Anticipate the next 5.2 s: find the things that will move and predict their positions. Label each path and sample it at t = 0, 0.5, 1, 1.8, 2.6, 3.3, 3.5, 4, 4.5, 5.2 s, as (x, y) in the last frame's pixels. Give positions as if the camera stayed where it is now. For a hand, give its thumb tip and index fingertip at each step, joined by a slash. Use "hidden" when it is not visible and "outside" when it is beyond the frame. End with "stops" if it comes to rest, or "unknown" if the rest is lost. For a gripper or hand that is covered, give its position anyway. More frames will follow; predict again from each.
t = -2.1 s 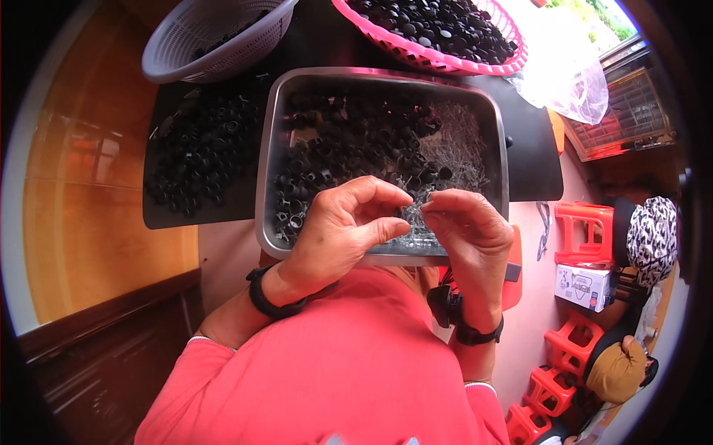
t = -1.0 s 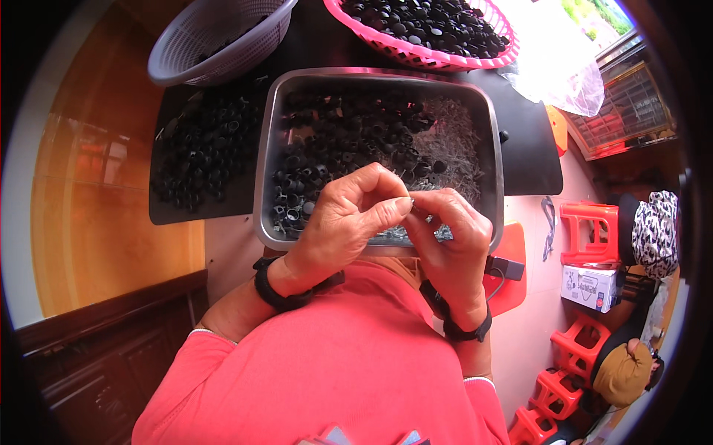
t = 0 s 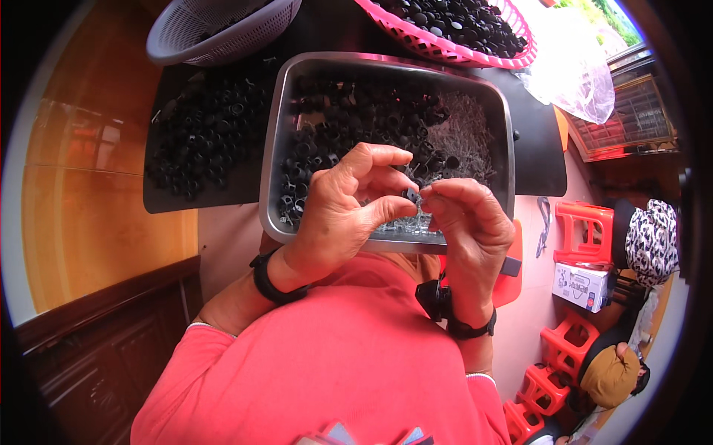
small black plastic cap: (412, 197) (414, 204) (418, 209) (434, 193) (447, 190) (435, 198) (436, 199) (426, 200) (413, 198) (409, 204)
thin metal wire spring: (420, 194) (425, 196) (429, 191) (435, 185) (447, 182) (433, 190) (436, 189) hidden hidden hidden
left hand: (407, 206)/(406, 157) (409, 215)/(410, 164) (412, 217)/(414, 179) (423, 196)/(428, 188) (360, 193)/(360, 175) (413, 214)/(415, 197) (420, 220)/(427, 191) (401, 212)/(405, 184) (399, 213)/(405, 190) (397, 214)/(407, 191)
right hand: (431, 203)/(436, 189) (428, 206)/(435, 198) (427, 212)/(434, 204) (432, 214)/(444, 195) (445, 202)/(456, 186) (436, 210)/(444, 191) (439, 214)/(446, 194) (426, 210)/(436, 196) (417, 212)/(422, 197) (414, 215)/(415, 198)

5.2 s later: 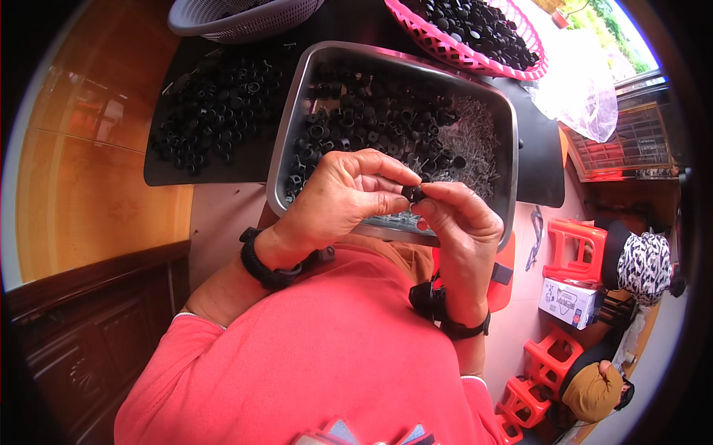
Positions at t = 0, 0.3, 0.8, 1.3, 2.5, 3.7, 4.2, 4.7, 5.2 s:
small black plastic cap: (418, 195) (420, 192) (416, 187) (414, 185) (417, 174) hidden hidden hidden hidden
black plastic ring housing: (411, 194) (414, 190) (413, 184) (412, 184) (416, 174) hidden hidden hidden hidden
left hand: (406, 203)/(417, 181) (405, 199)/(414, 177) (409, 201)/(422, 170) (403, 200)/(420, 171) (422, 199)/(421, 156) (361, 194)/(362, 175) (362, 187)/(364, 183) (356, 169)/(351, 165) (365, 178)/(372, 164)
right hand: (421, 206)/(424, 189) (427, 201)/(428, 187) (424, 199)/(426, 184) (422, 196)/(423, 181) (421, 186)/(426, 160) (529, 52)/(525, 48) (407, 142)/(399, 123) (440, 198)/(448, 177) (429, 200)/(426, 191)

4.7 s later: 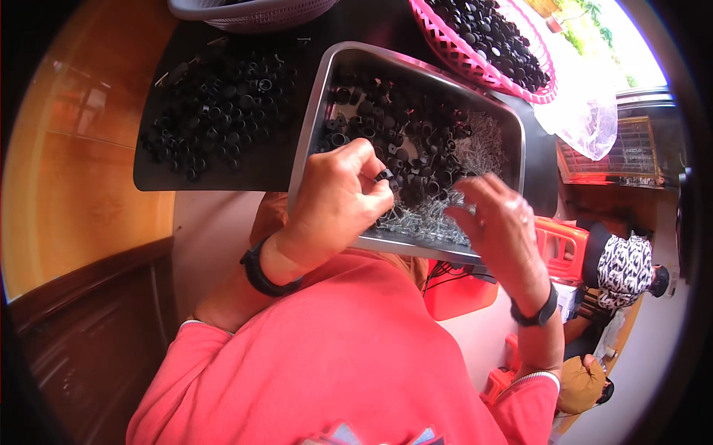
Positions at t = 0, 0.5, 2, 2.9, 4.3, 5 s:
small black plastic cap: (382, 176) (388, 184) hidden (445, 203) (463, 206) (459, 217)
left hand: (375, 182)/(372, 179) (387, 193)/(395, 180) (448, 211)/(449, 201) (446, 189)/(439, 193) (450, 206)/(456, 195) (440, 218)/(454, 209)
right hand: (455, 213)/(463, 194) (441, 213)/(439, 205) (448, 218)/(454, 207) (442, 209)/(453, 194) (473, 211)/(463, 195) (462, 222)/(463, 205)

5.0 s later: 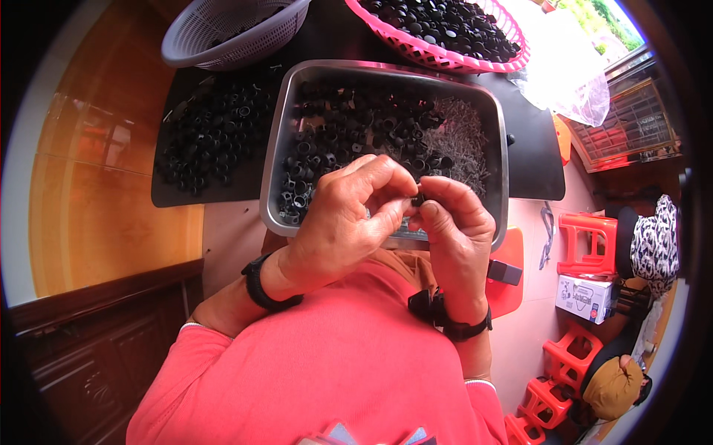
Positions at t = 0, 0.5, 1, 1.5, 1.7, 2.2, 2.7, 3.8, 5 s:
small black plastic cap: (419, 200) (432, 198) (438, 194) (427, 202) (424, 200) (415, 199) (404, 196) (403, 204) (392, 208)
thin metal wire spring: (419, 188) (425, 195) (436, 187) (421, 197) (416, 193) hidden hidden hidden hidden
left hand: (398, 203)/(410, 191) (401, 190)/(396, 153) (355, 206)/(348, 192) (392, 208)/(388, 195) (396, 208)/(403, 186) (383, 194)/(401, 181) (385, 198)/(402, 183) (390, 204)/(396, 169) (391, 222)/(402, 185)
right hand: (424, 205)/(422, 187) (440, 202)/(438, 189) (440, 204)/(446, 185) (430, 209)/(434, 190) (429, 207)/(432, 190) (419, 209)/(424, 194) (412, 209)/(414, 196) (417, 212)/(415, 194) (400, 213)/(409, 200)

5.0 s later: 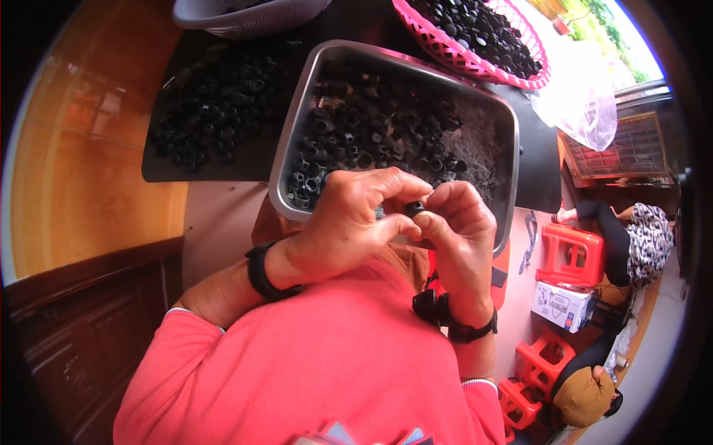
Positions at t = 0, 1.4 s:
left hand: (412, 221)/(429, 187) (366, 201)/(372, 181)
right hand: (422, 213)/(432, 202) (433, 164)/(426, 153)

